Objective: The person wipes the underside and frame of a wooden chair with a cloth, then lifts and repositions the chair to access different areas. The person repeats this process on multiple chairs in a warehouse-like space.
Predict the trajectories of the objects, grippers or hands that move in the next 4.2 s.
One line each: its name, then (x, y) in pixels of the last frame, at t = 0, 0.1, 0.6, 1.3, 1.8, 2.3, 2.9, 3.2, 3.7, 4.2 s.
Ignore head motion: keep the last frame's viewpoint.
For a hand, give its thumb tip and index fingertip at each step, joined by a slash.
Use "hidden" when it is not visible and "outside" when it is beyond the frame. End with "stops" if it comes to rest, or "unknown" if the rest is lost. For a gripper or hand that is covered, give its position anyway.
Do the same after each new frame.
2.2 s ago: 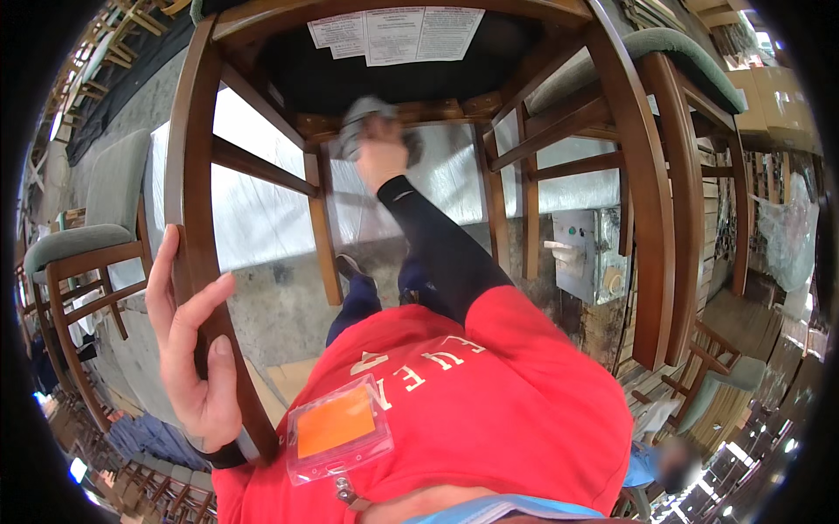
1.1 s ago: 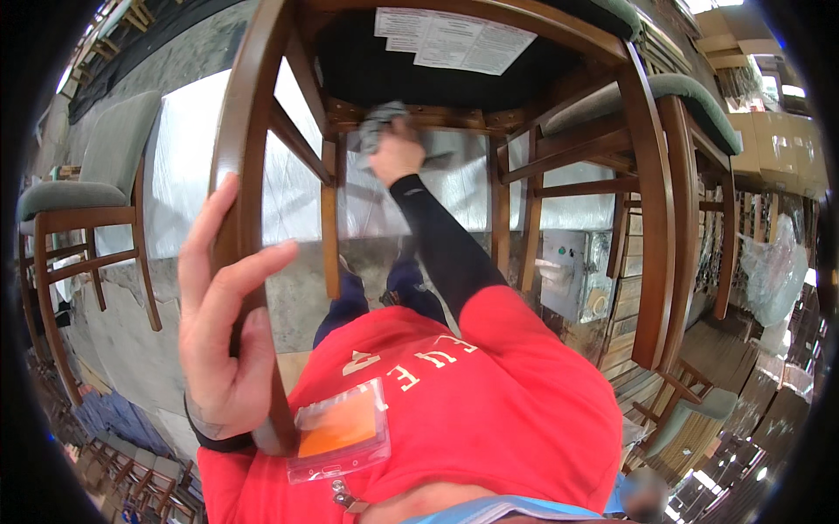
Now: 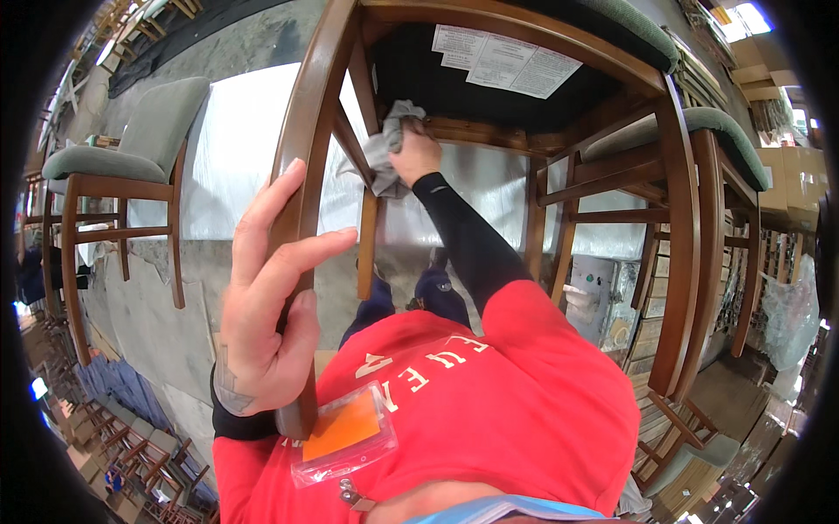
grey cleaning cloth: (388, 147) (390, 121) (402, 134) (382, 136) (403, 118) (390, 105) (371, 56) (384, 55) (379, 45) (390, 67)
left hand: (288, 304)/(340, 238) (290, 295)/(343, 231) (279, 294)/(345, 232) (285, 293)/(342, 234) (290, 286)/(343, 231) (285, 281)/(340, 231) (283, 280)/(334, 231) (283, 269)/(342, 226) (285, 271)/(336, 223) (280, 267)/(329, 220)
right hand: (382, 135)/(396, 120) (376, 134)/(389, 115) (394, 140)/(402, 123) (372, 131)/(382, 125) (392, 128)/(399, 120) (371, 107)/(382, 89) (412, 29)/(407, 20) (368, 69)/(385, 43) (356, 77)/(362, 45) (431, 28)/(418, 21)

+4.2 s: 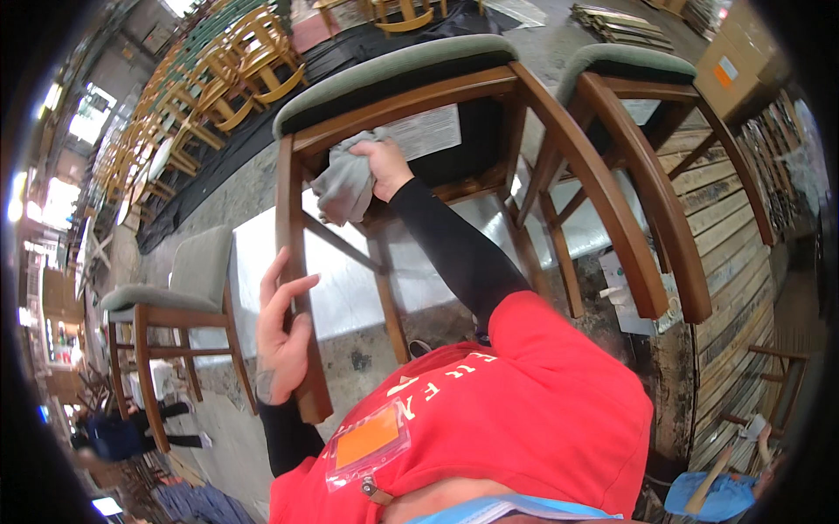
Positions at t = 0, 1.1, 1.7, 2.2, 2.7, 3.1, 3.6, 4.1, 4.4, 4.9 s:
grey cleaning cloth: (345, 179) (471, 132) (497, 132) (433, 125) (455, 114) (276, 157) (288, 211) (301, 232) (344, 248) (427, 256)
left hand: (299, 322)/(318, 284) (299, 319)/(317, 283) (298, 313)/(319, 278) (312, 305)/(313, 249) (317, 321)/(322, 266) (309, 305)/(268, 255) (201, 360)/(187, 302) (213, 364)/(192, 297) (357, 342)/(322, 281) (361, 327)/(355, 277)
right hand: (357, 140)/(348, 139) (486, 106)/(481, 96) (491, 113)/(497, 104) (403, 105)/(413, 83) (454, 96)/(472, 72) (275, 173)/(288, 160) (260, 201)/(276, 176) (297, 260)/(297, 221) (334, 263)/(350, 240) (413, 269)/(426, 253)

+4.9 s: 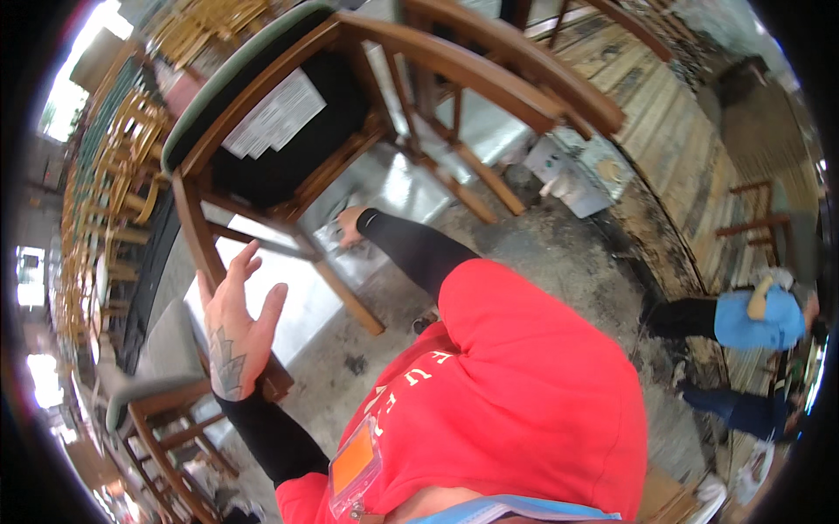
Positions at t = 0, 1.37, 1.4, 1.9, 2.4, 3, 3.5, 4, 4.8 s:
grey cleaning cloth: (341, 236) (365, 208) stops
wooden chair with green cushions: (465, 39) (491, 30) (493, 31) (468, 42) (442, 58) (476, 27) outside (640, 17) (643, 22)
left hand: (272, 296)/(247, 256) (504, 136)/(499, 137) (495, 130)/(491, 132) (407, 100)/(401, 129) (387, 87)/(393, 99) (386, 87)/(390, 95) outside outside (499, 206)/(505, 220)
right hand: (334, 252)/(339, 233) (620, 70)/(576, 45) (623, 72)/(579, 46) (619, 74)/(567, 50) outside/(498, 3) outside outside (659, 49)/(652, 46) (567, 132)/(574, 139)

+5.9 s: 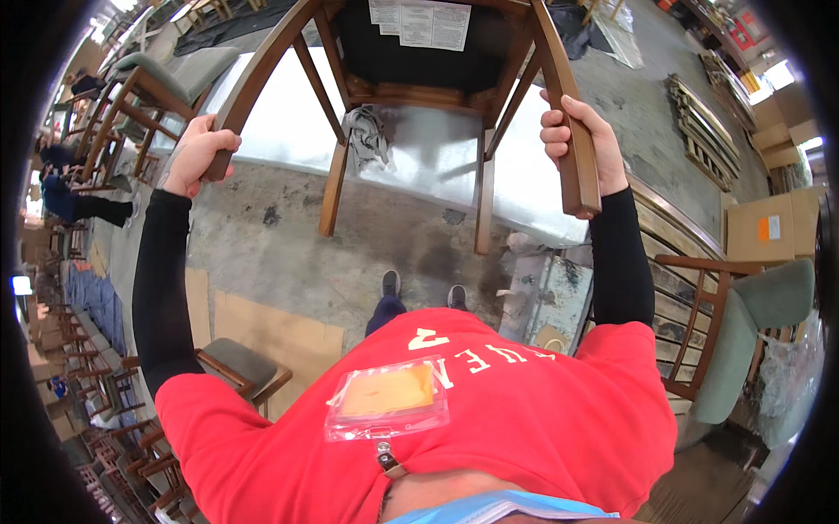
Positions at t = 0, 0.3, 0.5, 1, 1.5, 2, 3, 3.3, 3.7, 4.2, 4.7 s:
grey cleaning cloth: (367, 136) (367, 136) (367, 136) (367, 136) (367, 136) (484, 141) (438, 167) stops
wooden chair with green cushions: (414, 63) (515, 81) (560, 97) (581, 106) (566, 97) (564, 91) (462, 75) stops
wooden chair with green cushions: (151, 89) (151, 89) (151, 89) (151, 89) (151, 89) (151, 89) (151, 89) (151, 89) (87, 108) (97, 98) (115, 88)
left hand: (236, 137)/(232, 131) (347, 129)/(339, 122) (434, 125)/(420, 115) (469, 132)/(454, 117) (437, 116)/(423, 103) (414, 104)/(407, 93) (164, 219)/(165, 233) (118, 216)/(120, 222) (78, 168)/(75, 170) (92, 153)/(95, 148) (88, 171)/(94, 160)
right hand: (571, 98)/(548, 96) (669, 170)/(644, 158) (698, 206)/(674, 188) (706, 216)/(684, 193) (703, 198)/(674, 176) (471, 165)/(482, 135) (347, 248)/(362, 254) (217, 127)/(226, 135) (113, 122)/(112, 132) (128, 94)/(134, 100) (150, 86)/(161, 86)

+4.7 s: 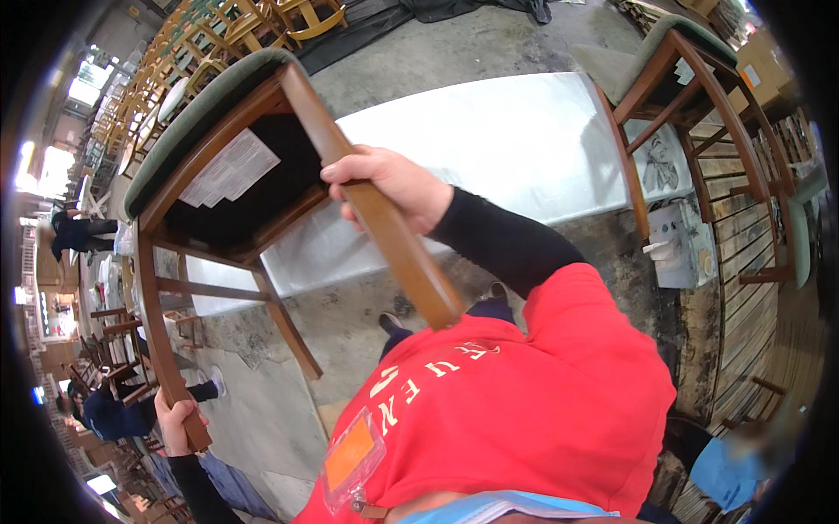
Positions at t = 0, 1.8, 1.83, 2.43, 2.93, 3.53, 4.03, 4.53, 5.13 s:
grey cleaning cloth: (659, 165) (627, 184) (635, 186) (487, 49) (486, 61) (518, 327) (517, 306) (709, 138) (644, 69)
wooden chair with green cushions: (249, 190) (626, 93) (631, 88) (634, 101) (634, 101) (634, 101) (634, 101) (630, 104) (626, 91)
left hand: (184, 401)/(176, 377) (568, 225)/(534, 223) (563, 220)/(533, 219) (439, 246)/(442, 192) (493, 82)/(495, 65) (527, 396)/(526, 376) (395, 186)/(404, 150) (627, 275)/(613, 267) (616, 269)/(606, 271)
right hand: (331, 172)/(336, 171) (645, 173)/(648, 165) (651, 177)/(651, 169) (510, 101)/(508, 61) (486, 29)/(477, 25) (571, 286)/(559, 270) (584, 315)/(560, 295) (717, 178)/(732, 139) (672, 84)/(675, 68)

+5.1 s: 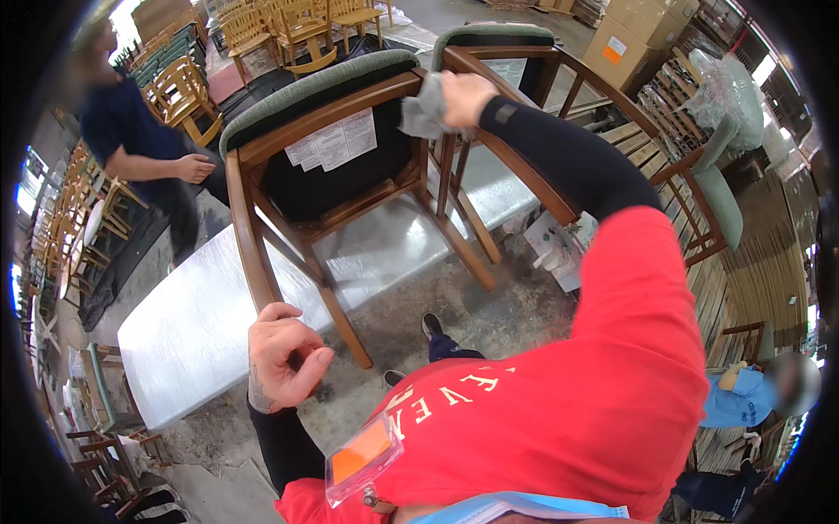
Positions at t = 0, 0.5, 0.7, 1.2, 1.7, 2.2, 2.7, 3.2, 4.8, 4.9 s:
grey cleaning cloth: (427, 109) (436, 120) (422, 101) (556, 293) (407, 76) (343, 129) (441, 162) (443, 146) (401, 223) (321, 221)
left hand: (326, 349)/(315, 353) (332, 360)/(315, 360) (325, 355)/(311, 359) (329, 345)/(317, 348) (299, 333)/(299, 321) (275, 264)/(254, 227) (281, 252)/(259, 219) (280, 252)/(260, 220) (288, 245)/(262, 219) (284, 240)/(255, 213)
right hand: (450, 111)/(454, 92) (451, 110)/(460, 101) (437, 94)/(448, 83) (564, 307)/(568, 281) (408, 102)/(428, 71) (353, 158)/(356, 132) (461, 153)/(479, 143) (472, 161)/(472, 133) (394, 232)/(391, 211) (315, 251)/(313, 221)

